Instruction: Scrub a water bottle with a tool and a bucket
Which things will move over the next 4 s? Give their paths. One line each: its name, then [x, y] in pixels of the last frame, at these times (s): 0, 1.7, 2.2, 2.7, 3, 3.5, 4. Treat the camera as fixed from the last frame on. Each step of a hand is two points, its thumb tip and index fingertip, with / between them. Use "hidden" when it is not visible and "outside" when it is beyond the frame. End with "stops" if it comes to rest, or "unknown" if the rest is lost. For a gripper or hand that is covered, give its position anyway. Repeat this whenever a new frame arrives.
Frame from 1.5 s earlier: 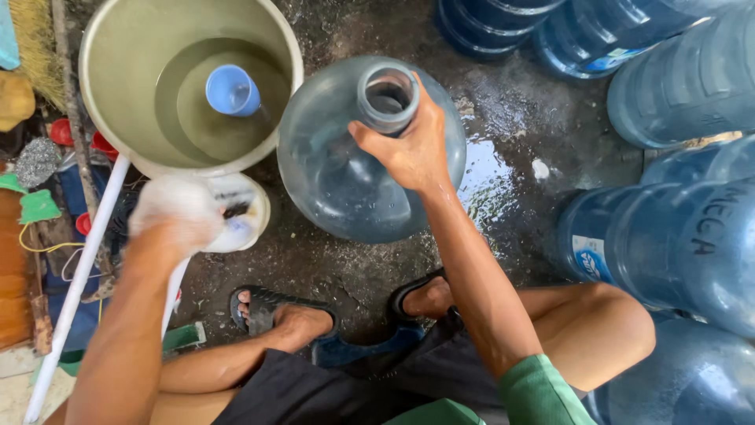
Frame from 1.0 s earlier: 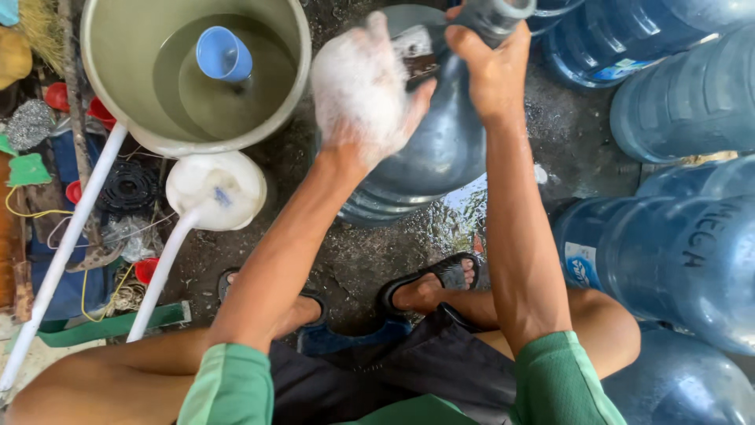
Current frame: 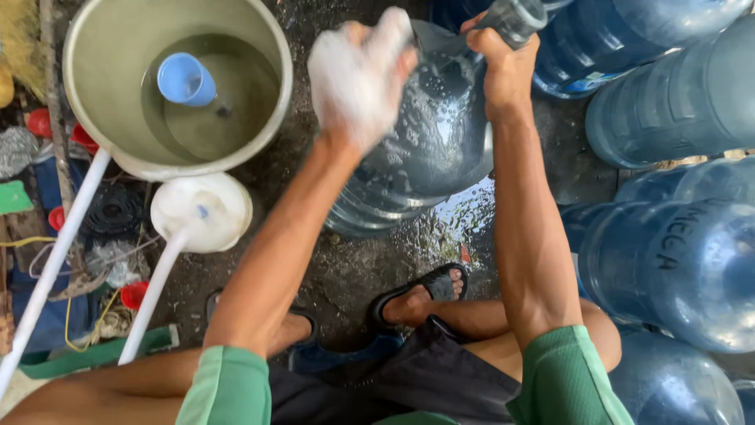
large translucent water jug with Aqua label: [419, 128] [406, 124] [421, 139] [426, 132] [417, 126] [376, 174] [370, 147]
small dark and yellow scrub sponge: [399, 45] [463, 162] [369, 60] [432, 165] [441, 162] [302, 116] [340, 153]
left hand: [403, 19]/[388, 76] [466, 120]/[442, 153] [388, 82]/[387, 57] [415, 157]/[417, 146] [450, 162]/[452, 155] [296, 94]/[279, 140] [353, 146]/[366, 172]
right hand: [473, 38]/[471, 30] [474, 57]/[468, 40] [515, 60]/[518, 41] [527, 54]/[527, 45] [508, 48]/[500, 34] [392, 59]/[390, 53] [405, 17]/outside

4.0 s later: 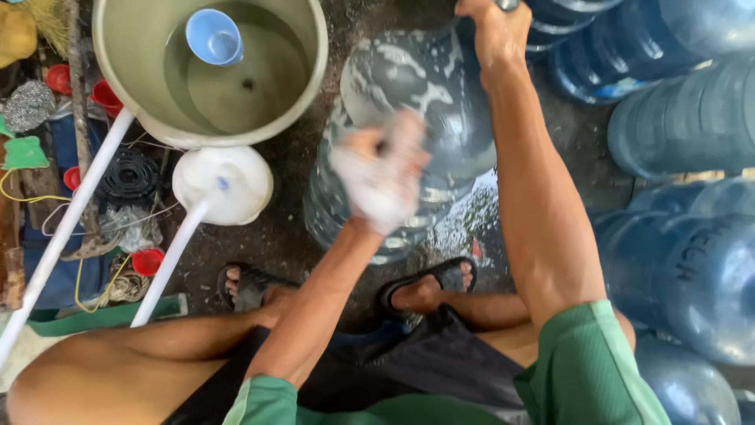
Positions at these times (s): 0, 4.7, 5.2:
large translucent water jug with Aqua label: [403, 139] [396, 164] [383, 168]
small dark and yellow scrub sponge: [395, 142] [429, 200] [325, 75]
left hand: [411, 137]/[417, 164] [390, 165]/[390, 178] [347, 101]/[336, 66]
right hand: [464, 12]/[508, 1] [472, 61]/[478, 45] [448, 60]/[460, 58]

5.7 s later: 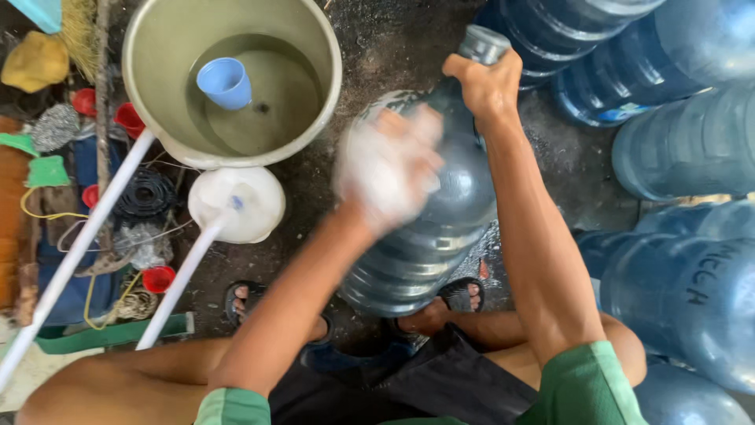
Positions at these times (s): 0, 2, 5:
small dark and yellow scrub sponge: [415, 124] [375, 114] [392, 166]
left hand: [426, 145]/[418, 125] [383, 122]/[371, 94] [377, 175]/[381, 165]
right hand: [445, 59]/[467, 48] [476, 60]/[495, 56] [498, 69]/[518, 61]

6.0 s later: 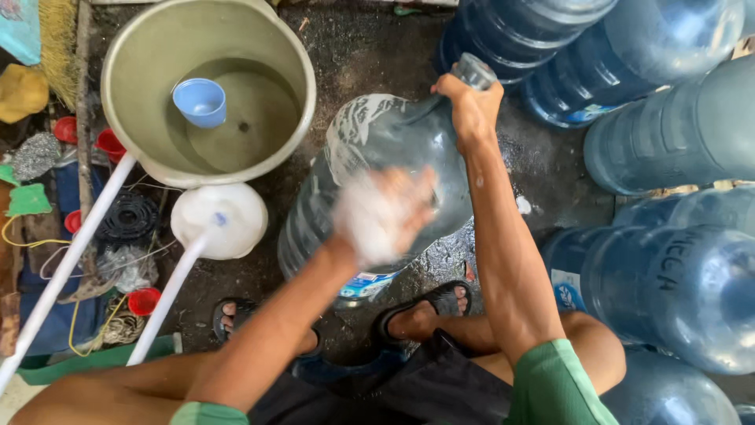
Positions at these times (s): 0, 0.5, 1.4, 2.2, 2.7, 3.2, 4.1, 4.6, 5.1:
large translucent water jug with Aqua label: [380, 192] [384, 207] [367, 207] [384, 193] [377, 187] [383, 202] [379, 170] [375, 148] [385, 126]
small dark and yellow scrub sponge: [422, 195] [382, 127] [349, 102] [357, 144] [412, 182] [352, 127] [225, 113] [265, 100] [324, 80]
left hand: [416, 185]/[411, 159] [408, 157]/[391, 139] [386, 116]/[360, 95] [368, 145]/[358, 126] [364, 170]/[386, 161] [371, 122]/[365, 97] [236, 113]/[222, 104] [239, 137]/[225, 123] [321, 34]/[338, 40]
right hand: [438, 75]/[453, 65] [429, 86]/[447, 76] [420, 96]/[446, 82] [457, 75]/[477, 66] [454, 77]/[491, 75] [466, 98]/[496, 79] [453, 65]/[462, 66] [450, 58]/[460, 58] [456, 4]/[478, 1]

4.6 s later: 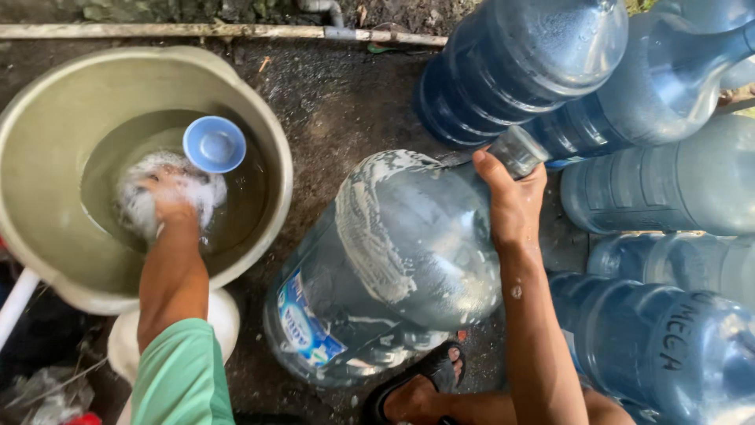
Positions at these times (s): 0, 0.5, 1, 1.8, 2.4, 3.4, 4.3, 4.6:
large translucent water jug with Aqua label: [387, 260] [396, 225] [415, 257] [413, 254] [413, 227] [419, 253] [434, 265] [430, 274]
small dark and yellow scrub sponge: [237, 183] [318, 183] [424, 209] [397, 286] [409, 235] [345, 286] [411, 248] [395, 235]
left hand: [202, 188]/[182, 171] [313, 135]/[331, 127] [461, 213]/[442, 178] [417, 289]/[394, 241] [420, 235]/[389, 210] [363, 275]/[342, 261] [419, 255]/[402, 225] [402, 246]/[389, 221]
right hand: [477, 153]/[487, 150] [484, 90]/[508, 79] [496, 110]/[515, 93] [542, 154]/[559, 137] [555, 146]/[573, 142] [571, 187]/[587, 189] [576, 205]/[582, 202] [581, 218]/[591, 207]

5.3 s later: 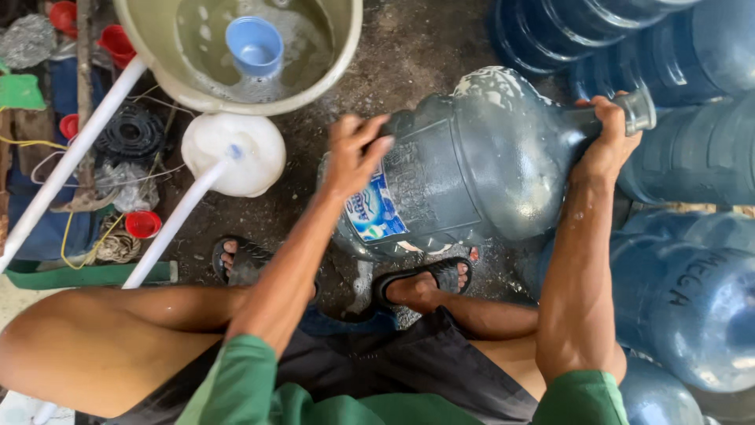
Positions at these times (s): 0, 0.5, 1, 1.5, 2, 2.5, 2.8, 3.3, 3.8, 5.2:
large translucent water jug with Aqua label: [454, 168] [449, 165] [447, 161] [449, 155] [441, 162] [445, 163] [446, 152] [445, 166] [445, 161] [457, 189]
small dark and yellow scrub sponge: [369, 139] [437, 153] [463, 57] [467, 115] [456, 117] [378, 116] [336, 113] [423, 126] [427, 117] [388, 175]
left hand: [391, 147]/[392, 123] [447, 144]/[445, 120] [486, 55]/[473, 53] [488, 116]/[476, 98] [474, 119]/[464, 111] [401, 113]/[394, 108] [405, 128]/[401, 112] [435, 135]/[429, 117] [446, 126]/[442, 108] [396, 171]/[395, 158]
right hand: [601, 108]/[614, 101] [604, 106]/[609, 107] [608, 127]/[613, 130] [608, 133]/[615, 138] [604, 139]/[612, 143] [602, 128]/[612, 134] [598, 128]/[606, 136] [602, 127]/[612, 132] [606, 129]/[609, 131] [608, 150]/[613, 148]

